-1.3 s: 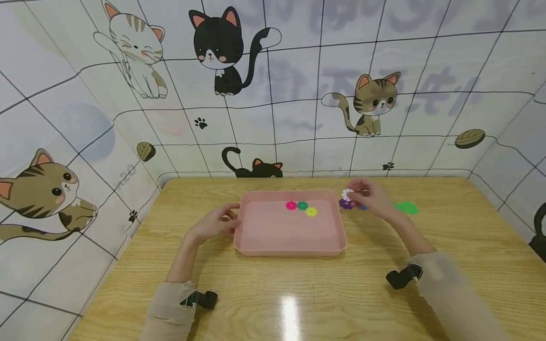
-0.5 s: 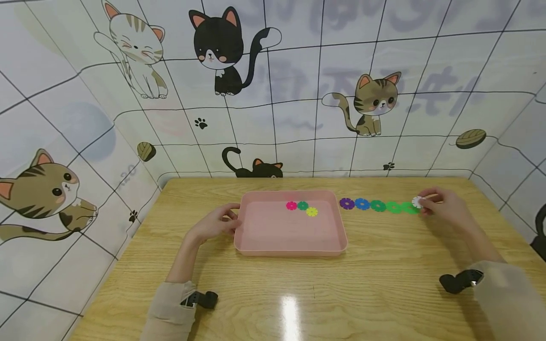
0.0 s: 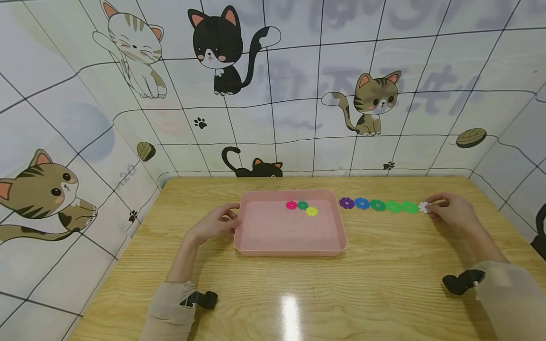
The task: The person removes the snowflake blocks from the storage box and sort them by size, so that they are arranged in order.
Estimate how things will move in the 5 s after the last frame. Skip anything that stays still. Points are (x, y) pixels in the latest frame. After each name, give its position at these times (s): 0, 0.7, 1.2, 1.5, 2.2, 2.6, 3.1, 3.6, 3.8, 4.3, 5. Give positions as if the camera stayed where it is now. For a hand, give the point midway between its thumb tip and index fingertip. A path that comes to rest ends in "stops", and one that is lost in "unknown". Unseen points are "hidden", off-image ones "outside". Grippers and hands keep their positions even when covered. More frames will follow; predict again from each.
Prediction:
small yellow snowflake block: (311, 211) (311, 211) (311, 211) (311, 211) (311, 211) (311, 211) (310, 212) (307, 209) (314, 206) (351, 197) (424, 204)
right hand: (430, 204) (432, 202) (405, 192) (382, 190) (326, 198) (312, 206) (312, 211) (312, 209) (316, 203) (356, 195) (431, 200)

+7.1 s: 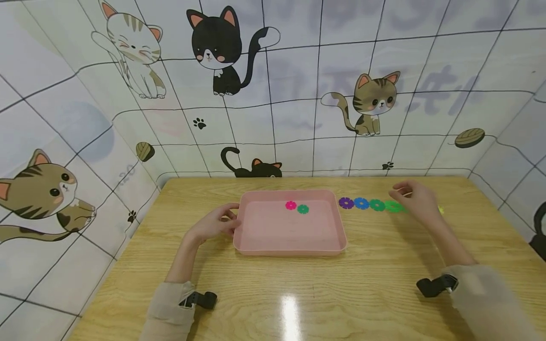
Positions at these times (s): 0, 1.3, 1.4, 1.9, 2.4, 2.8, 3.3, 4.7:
small green snowflake block: (303, 209) (303, 209) (302, 210) (303, 209) (310, 205) (331, 198) (365, 193) (450, 209)
right hand: (396, 191) (308, 204) (307, 205) (306, 209) (313, 202) (334, 196) (370, 190) (461, 206)

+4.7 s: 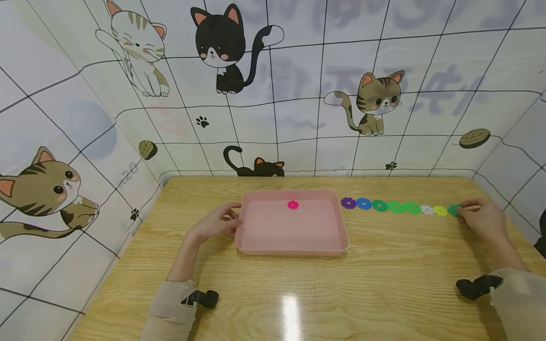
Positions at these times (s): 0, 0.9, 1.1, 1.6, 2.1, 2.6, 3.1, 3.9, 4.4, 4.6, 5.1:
small pink snowflake block: (293, 205) (293, 205) (293, 205) (293, 205) (293, 205) (293, 205) (292, 206) (300, 210) (325, 201) (337, 196) (376, 191)
right hand: (465, 207) (454, 201) (436, 195) (386, 185) (337, 190) (304, 203) (295, 204) (303, 207) (329, 199) (342, 194) (380, 189)

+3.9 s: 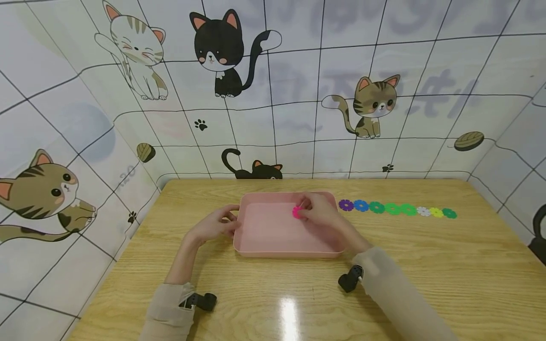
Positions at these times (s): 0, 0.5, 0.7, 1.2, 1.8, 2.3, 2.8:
small pink snowflake block: (298, 212) (322, 203) (335, 198) (373, 193) (423, 197) (461, 208) hidden
right hand: (301, 209) (327, 201) (339, 196) (377, 191) (429, 194) (471, 204) unknown

